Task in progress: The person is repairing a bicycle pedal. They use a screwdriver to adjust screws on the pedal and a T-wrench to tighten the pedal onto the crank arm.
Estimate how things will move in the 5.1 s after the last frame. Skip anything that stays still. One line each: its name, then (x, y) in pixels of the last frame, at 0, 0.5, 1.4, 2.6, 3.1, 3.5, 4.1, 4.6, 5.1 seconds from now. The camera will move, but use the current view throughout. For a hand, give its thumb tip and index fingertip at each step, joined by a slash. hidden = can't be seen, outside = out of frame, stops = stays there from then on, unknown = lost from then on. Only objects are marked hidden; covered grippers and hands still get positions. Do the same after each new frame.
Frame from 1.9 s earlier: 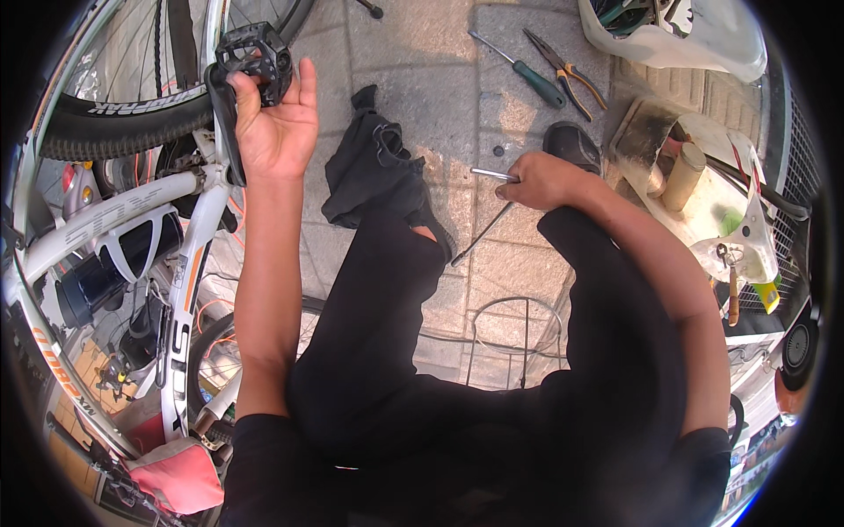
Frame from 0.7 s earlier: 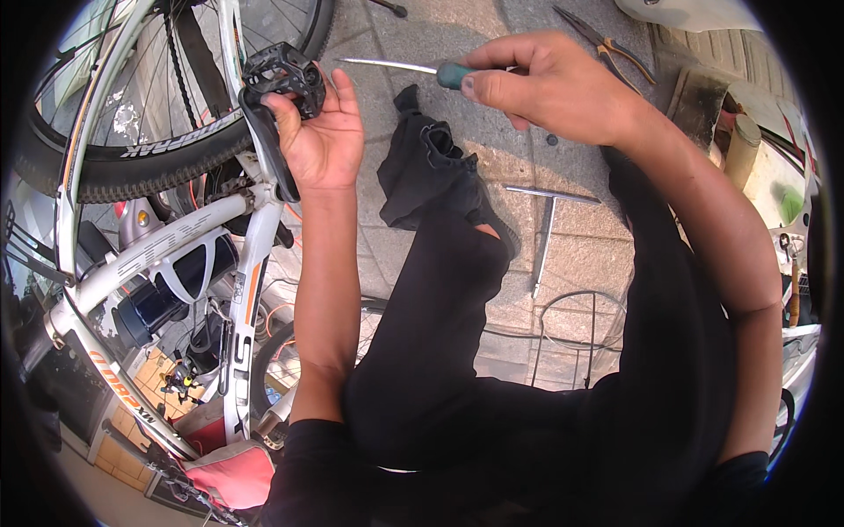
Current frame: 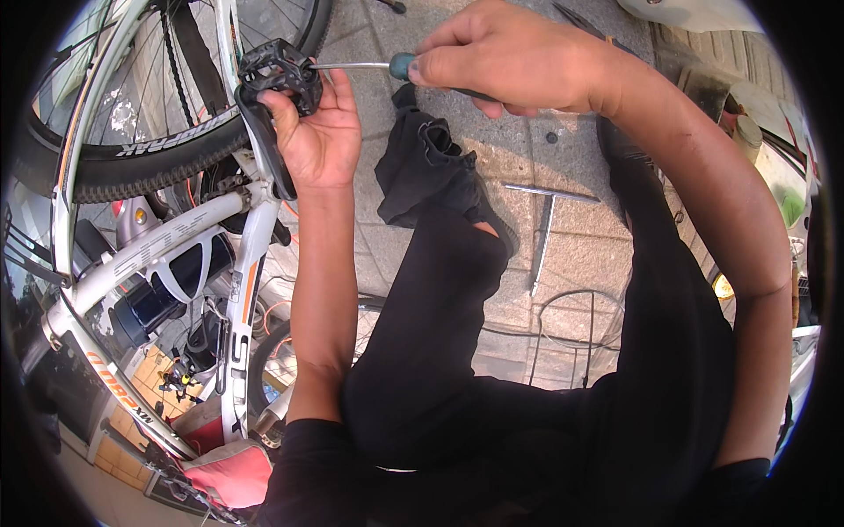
green-handled screwdriver: (398, 66) (380, 54) (424, 64) (420, 80) (397, 72) (391, 69) (392, 64) (555, 53) (567, 52)
left hand: (259, 101)/(278, 77) (254, 113)/(291, 70) (240, 102)/(267, 70) (258, 91)/(272, 69) (259, 92)/(270, 70) (259, 98)/(273, 70) (264, 106)/(281, 70) (263, 100)/(273, 75) (258, 96)/(265, 81)
right hand: (436, 72)/(451, 93) (449, 71)/(463, 57) (485, 75)/(443, 45) (466, 104)/(458, 79) (437, 91)/(448, 87) (445, 90)/(461, 84) (459, 83)/(458, 61) (572, 76)/(577, 68) (577, 92)/(567, 70)

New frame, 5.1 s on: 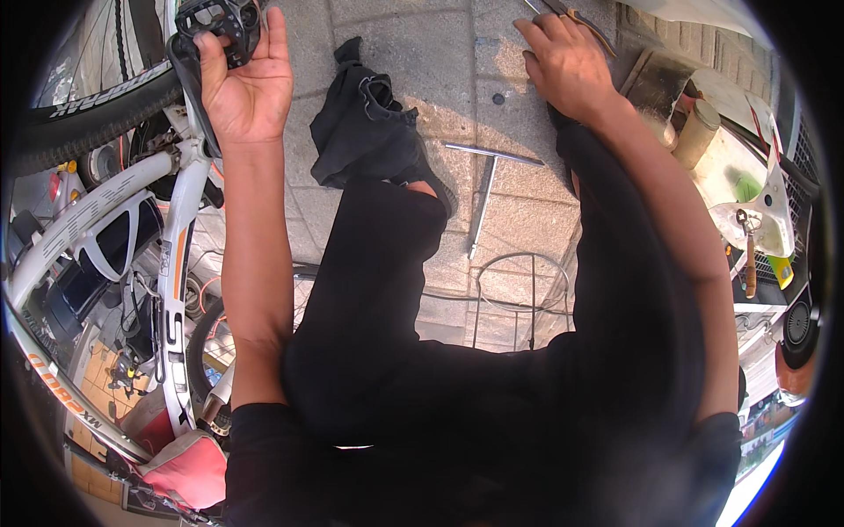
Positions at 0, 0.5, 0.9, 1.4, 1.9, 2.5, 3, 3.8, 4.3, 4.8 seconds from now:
metal T-handle socket wrench: (483, 203) (479, 203) (478, 203) (444, 85) outside outside outside outside outside outside
left hand: (198, 43)/(208, 28) (201, 41)/(211, 25) (202, 35)/(220, 19) (179, 43)/(206, 21) (196, 26)/(208, 21) (193, 29)/(205, 24) (193, 25)/(205, 26) (198, 21)/(209, 21) (196, 29)/(213, 20) (193, 33)/(208, 27)
right hand: (532, 57)/(525, 35) (500, 157)/(497, 149) (506, 166)/(493, 146) (523, 73)/(549, 76) (616, 43)/(586, 68) (578, 85)/(564, 87) (565, 91)/(565, 57) (572, 54)/(553, 76) (575, 44)/(557, 79) (584, 50)/(564, 79)

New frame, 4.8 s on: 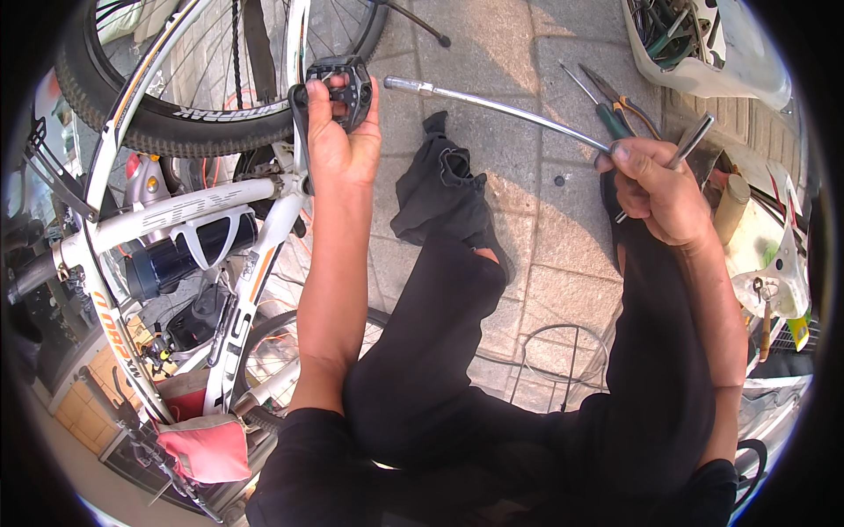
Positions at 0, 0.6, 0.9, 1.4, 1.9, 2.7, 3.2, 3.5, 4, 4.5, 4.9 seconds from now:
metal T-handle socket wrench: (514, 112) (505, 120) (504, 120) (501, 123) (498, 121) (494, 123) (502, 120) (497, 117) (500, 119) (521, 97) (525, 97)
left hand: (310, 85)/(322, 83) (309, 84)/(322, 80) (308, 85)/(322, 81) (310, 85)/(323, 81) (323, 78)/(327, 84) (320, 81)/(326, 84) (320, 79)/(328, 83) (321, 83)/(334, 82) (328, 85)/(343, 81) (341, 93)/(355, 90) (342, 92)/(354, 88)
right hand: (620, 144)/(604, 170) (612, 156)/(597, 175) (611, 165)/(601, 172) (603, 177)/(600, 151) (595, 165)/(602, 153) (606, 147)/(597, 186) (622, 139)/(615, 180) (626, 145)/(619, 182) (633, 154)/(625, 185) (639, 146)/(631, 171) (633, 145)/(625, 165)

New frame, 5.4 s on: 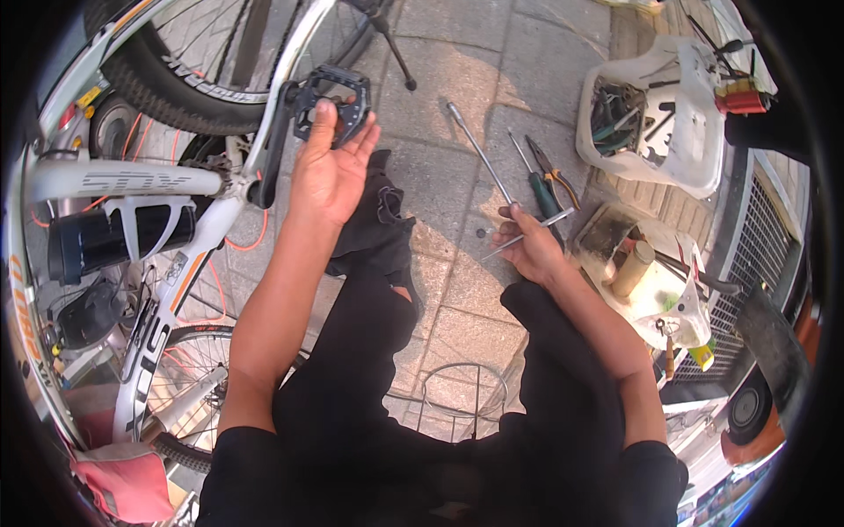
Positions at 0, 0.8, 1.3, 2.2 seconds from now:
black bicycle pedal: (332, 104) (317, 231) (256, 291) (239, 236)
left hand: (320, 107)/(337, 104) (314, 226)/(324, 222) (250, 301)/(262, 283) (218, 235)/(247, 226)
right hand: (513, 207)/(498, 215) (535, 214)/(524, 214) (665, 306)/(650, 285) (707, 144)/(697, 148)

